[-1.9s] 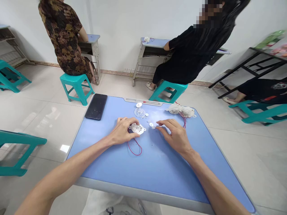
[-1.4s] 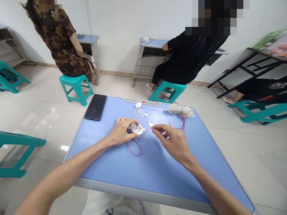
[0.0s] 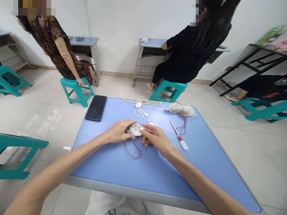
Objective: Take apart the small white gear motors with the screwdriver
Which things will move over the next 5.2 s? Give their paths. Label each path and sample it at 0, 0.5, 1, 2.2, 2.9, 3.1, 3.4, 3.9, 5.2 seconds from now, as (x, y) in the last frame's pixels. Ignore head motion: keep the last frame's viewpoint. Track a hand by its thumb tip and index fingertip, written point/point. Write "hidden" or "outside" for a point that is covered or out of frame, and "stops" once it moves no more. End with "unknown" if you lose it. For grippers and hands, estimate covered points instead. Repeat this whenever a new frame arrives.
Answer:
left hand: (135, 138)/(139, 124) (133, 138)/(136, 125) stops
right hand: (138, 129)/(137, 128) (137, 129)/(135, 125) (137, 129)/(135, 125) (140, 131)/(139, 127) (133, 134)/(135, 133) (133, 134)/(134, 133) (133, 134)/(134, 133) (135, 134)/(134, 133) (138, 134)/(136, 134)

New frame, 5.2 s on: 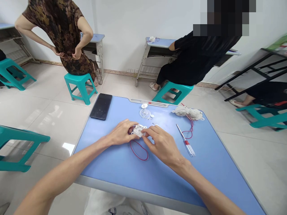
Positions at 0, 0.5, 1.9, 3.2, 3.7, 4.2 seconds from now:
small white plastic gear: hidden (143, 132) (162, 133) (159, 132) hidden hidden
right hand: (144, 134)/(142, 134) (145, 135)/(142, 134) (164, 134)/(163, 132) (161, 132)/(162, 131) (150, 134)/(150, 134) (140, 134)/(141, 133)

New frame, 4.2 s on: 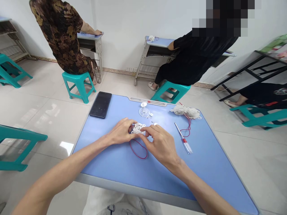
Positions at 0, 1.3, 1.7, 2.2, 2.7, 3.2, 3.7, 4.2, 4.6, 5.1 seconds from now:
small white plastic gear: hidden hidden (138, 131) (141, 128) (138, 117) (136, 118) stops
right hand: (139, 132)/(141, 132) (138, 132)/(139, 132) (139, 132)/(139, 132) (143, 129)/(142, 129) (140, 118)/(138, 117) (139, 118)/(136, 118) (139, 118)/(137, 117) (138, 130)/(139, 128) stops

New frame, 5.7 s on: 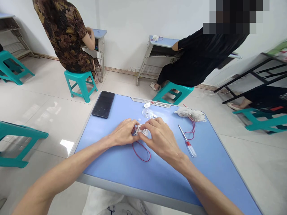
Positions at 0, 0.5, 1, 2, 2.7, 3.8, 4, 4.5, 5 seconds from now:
small white plastic gear: (139, 131) (143, 119) (138, 121) stops
right hand: (141, 131)/(141, 131) (143, 120)/(143, 119) (140, 122)/(139, 122) (140, 121)/(137, 122) (146, 134)/(146, 133) (144, 135)/(142, 136) stops

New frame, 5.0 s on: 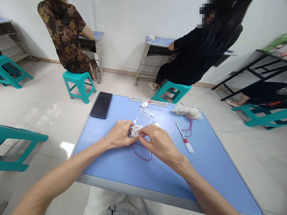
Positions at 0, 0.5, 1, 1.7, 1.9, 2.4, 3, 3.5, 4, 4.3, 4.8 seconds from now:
small white plastic gear: (138, 134) (138, 135) (141, 128) (133, 124) stops
left hand: (140, 137)/(134, 132) (136, 138)/(134, 132) (137, 140)/(133, 133) (134, 143)/(131, 135) (134, 143)/(131, 135) (134, 142)/(132, 134) (134, 142)/(131, 135) (134, 142)/(131, 135) (133, 142)/(133, 134) (134, 142)/(134, 132) (132, 141)/(135, 130)
right hand: (141, 135)/(140, 137) (142, 136)/(139, 136) (144, 129)/(142, 129) (136, 124)/(135, 124) (135, 125)/(134, 125) (135, 124)/(133, 125) (134, 123)/(134, 124) (134, 123)/(133, 123) (139, 125)/(137, 124) (139, 139)/(138, 127) (134, 142)/(134, 128)

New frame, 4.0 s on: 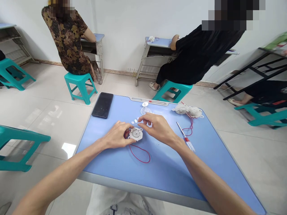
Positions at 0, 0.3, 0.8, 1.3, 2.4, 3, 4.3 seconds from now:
white gear motor with red wire: (136, 134) (136, 134) (135, 134) (136, 134) (137, 133) (139, 127) (135, 123)
left hand: (135, 141)/(134, 133) (135, 141)/(135, 131) (133, 140)/(136, 129) (130, 139)/(131, 132) (131, 133)/(132, 130) (124, 122)/(130, 122) (133, 120)/(131, 121)
right hand: (140, 123)/(138, 123) (140, 137)/(139, 126) (135, 141)/(135, 127) (136, 140)/(135, 128) (137, 139)/(134, 126) (139, 133)/(136, 121) (132, 132)/(136, 115)

